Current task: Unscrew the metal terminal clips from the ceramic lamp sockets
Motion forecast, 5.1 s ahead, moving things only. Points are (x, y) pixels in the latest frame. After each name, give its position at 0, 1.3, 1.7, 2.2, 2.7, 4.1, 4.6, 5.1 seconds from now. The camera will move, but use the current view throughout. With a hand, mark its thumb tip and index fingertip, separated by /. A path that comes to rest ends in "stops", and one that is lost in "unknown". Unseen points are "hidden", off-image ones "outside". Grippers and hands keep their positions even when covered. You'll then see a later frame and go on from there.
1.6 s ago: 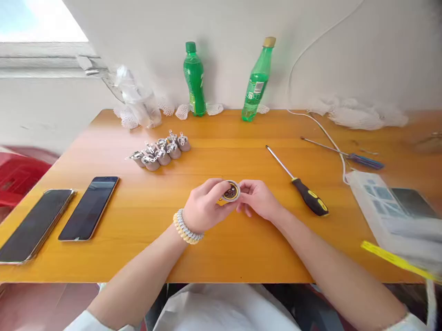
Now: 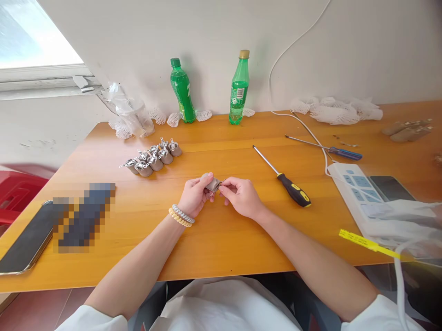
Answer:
ceramic lamp socket with metal clips: (211, 184) (216, 183) (189, 164) (182, 168) (187, 167) stops
black and yellow screwdriver: (282, 178) (282, 178) (284, 179) (262, 142) (245, 164) stops
left hand: (215, 173)/(215, 186) (211, 172)/(218, 179) (186, 157)/(188, 161) (178, 159)/(179, 164) (183, 158)/(184, 164) stops
right hand: (220, 187)/(219, 192) (229, 176)/(239, 186) (286, 190)/(297, 191) (276, 150)/(279, 145) (272, 162)/(268, 159) (267, 163)/(264, 160) stops

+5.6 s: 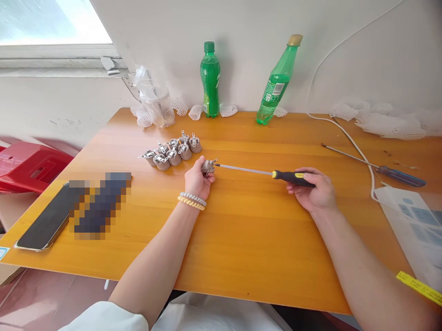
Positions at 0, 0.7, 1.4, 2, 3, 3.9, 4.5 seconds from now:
ceramic lamp socket with metal clips: (208, 166) (205, 164) (205, 166) (207, 165) (206, 167) (199, 165) (202, 167)
left hand: (205, 155)/(205, 163) (204, 152)/(204, 164) (204, 154)/(204, 167) (206, 156)/(205, 167) (204, 156)/(206, 169) (209, 158)/(203, 168) (205, 156)/(200, 171)
right hand: (302, 176)/(299, 171) (297, 174)/(293, 171) (309, 171)/(298, 173) (308, 175)/(305, 173) (315, 176)/(301, 173) (308, 172)/(299, 174) (309, 175)/(300, 184)

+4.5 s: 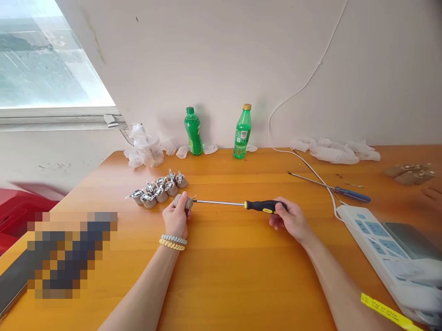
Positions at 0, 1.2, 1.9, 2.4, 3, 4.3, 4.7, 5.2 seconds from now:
right hand: (274, 202)/(271, 210) (275, 203)/(268, 202) (270, 199)/(268, 202) (271, 201)/(266, 206) (274, 197)/(269, 207) (274, 207)/(275, 198) (278, 200)/(273, 207) (271, 205)/(271, 203)

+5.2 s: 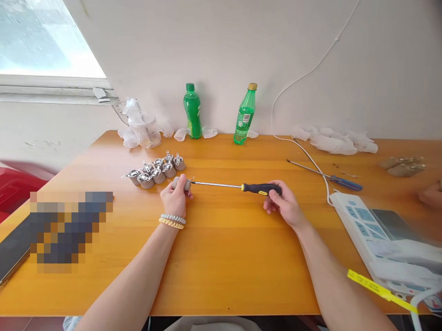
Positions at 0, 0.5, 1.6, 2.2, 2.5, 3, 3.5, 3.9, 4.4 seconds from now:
right hand: (270, 188)/(269, 187) (273, 187)/(270, 185) (273, 187)/(270, 185) (271, 188)/(269, 186) (274, 183)/(267, 195) (272, 184)/(266, 196) (270, 187)/(268, 189) (275, 182)/(267, 194) (273, 183)/(269, 191)

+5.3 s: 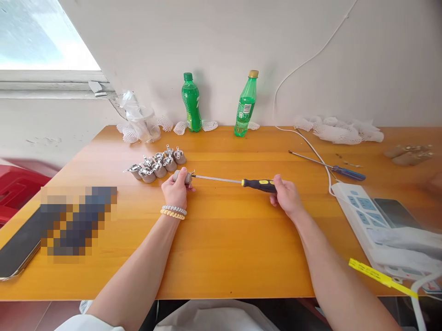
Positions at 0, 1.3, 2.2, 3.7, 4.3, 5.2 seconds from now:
right hand: (274, 175)/(271, 192) (277, 173)/(268, 187) (270, 178)/(267, 183) (269, 181)/(268, 180) (271, 179)/(269, 178) (275, 174)/(269, 190)

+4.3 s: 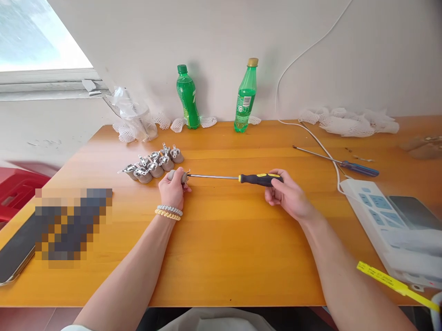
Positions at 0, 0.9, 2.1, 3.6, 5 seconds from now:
ceramic lamp socket with metal clips: (181, 177) (182, 177) (190, 175) (202, 190) (194, 181)
black and yellow screwdriver: (238, 177) (240, 179) (256, 167) (266, 181) (259, 176)
left hand: (184, 168)/(180, 179) (186, 168)/(181, 179) (198, 181)/(191, 174) (208, 196)/(210, 188) (204, 183)/(200, 177)
right hand: (272, 177)/(270, 175) (277, 171)/(271, 188) (292, 167)/(285, 172) (305, 174)/(301, 175) (298, 178)/(295, 173)

